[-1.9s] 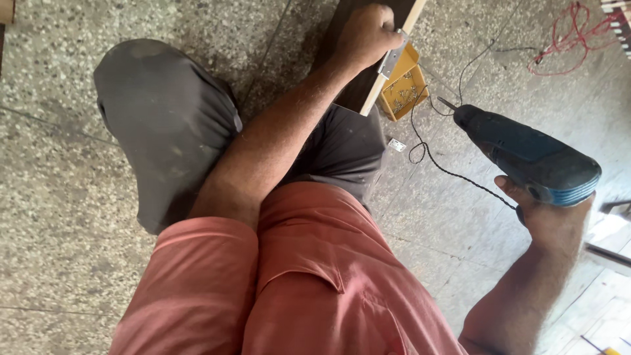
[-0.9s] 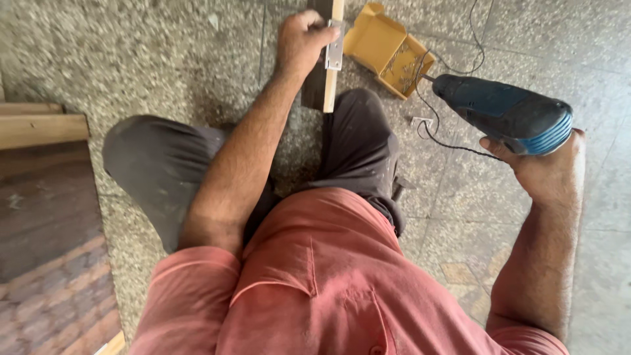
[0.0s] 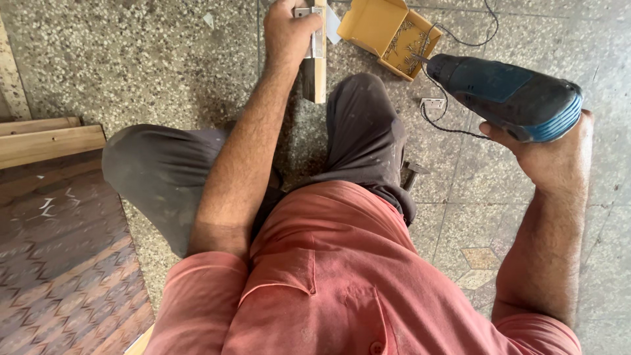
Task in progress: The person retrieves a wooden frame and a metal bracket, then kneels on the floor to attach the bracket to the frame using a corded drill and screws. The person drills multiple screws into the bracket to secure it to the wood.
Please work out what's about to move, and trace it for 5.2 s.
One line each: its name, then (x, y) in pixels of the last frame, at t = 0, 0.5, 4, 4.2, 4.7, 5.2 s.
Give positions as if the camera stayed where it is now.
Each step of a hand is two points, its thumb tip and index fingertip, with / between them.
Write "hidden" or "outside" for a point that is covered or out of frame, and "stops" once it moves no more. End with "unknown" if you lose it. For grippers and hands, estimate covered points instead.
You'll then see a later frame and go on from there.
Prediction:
blue and black corded drill: (507, 97) (497, 103) (545, 18) outside (277, 65) outside
laminated wooden frame panel: (317, 51) (314, 48) hidden (305, 9) (129, 119) outside
metal hinge bracket: (312, 35) (307, 34) hidden (303, 56) (195, 173) (196, 98)
right hand: (481, 129)/(507, 105) (476, 136)/(503, 114) (436, 6)/outside (422, 44)/outside (296, 105)/(297, 62) outside

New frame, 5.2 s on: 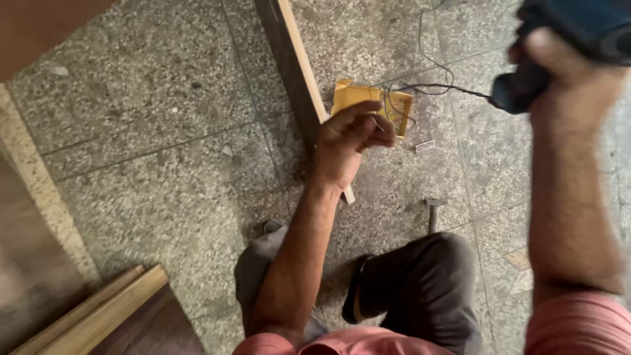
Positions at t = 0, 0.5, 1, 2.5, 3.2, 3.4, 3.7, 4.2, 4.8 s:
blue and black corded drill: (572, 35) outside hidden hidden hidden hidden hidden hidden hidden
metal hinge bracket: (288, 229) (328, 156) stops
left hand: (362, 123)/(370, 109) (401, 165)/(404, 129) unknown
right hand: (531, 49)/(553, 22) outside unknown

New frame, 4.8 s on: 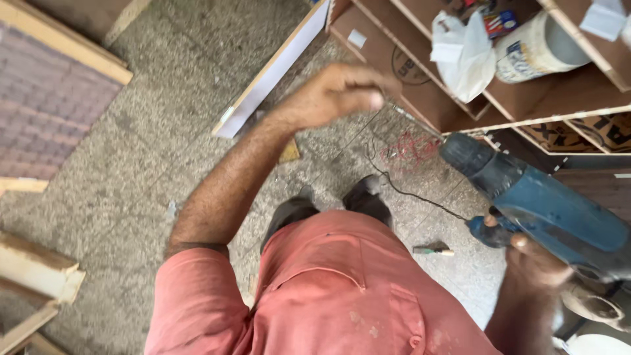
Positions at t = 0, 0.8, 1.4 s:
blue and black corded drill: (547, 209) (361, 246) (219, 177)
left hand: (377, 94)/(388, 87) (86, 180)/(86, 172) (136, 123)/(136, 115)
right hand: (523, 235)/(545, 215) (346, 266)/(370, 237) (203, 189)/(225, 179)

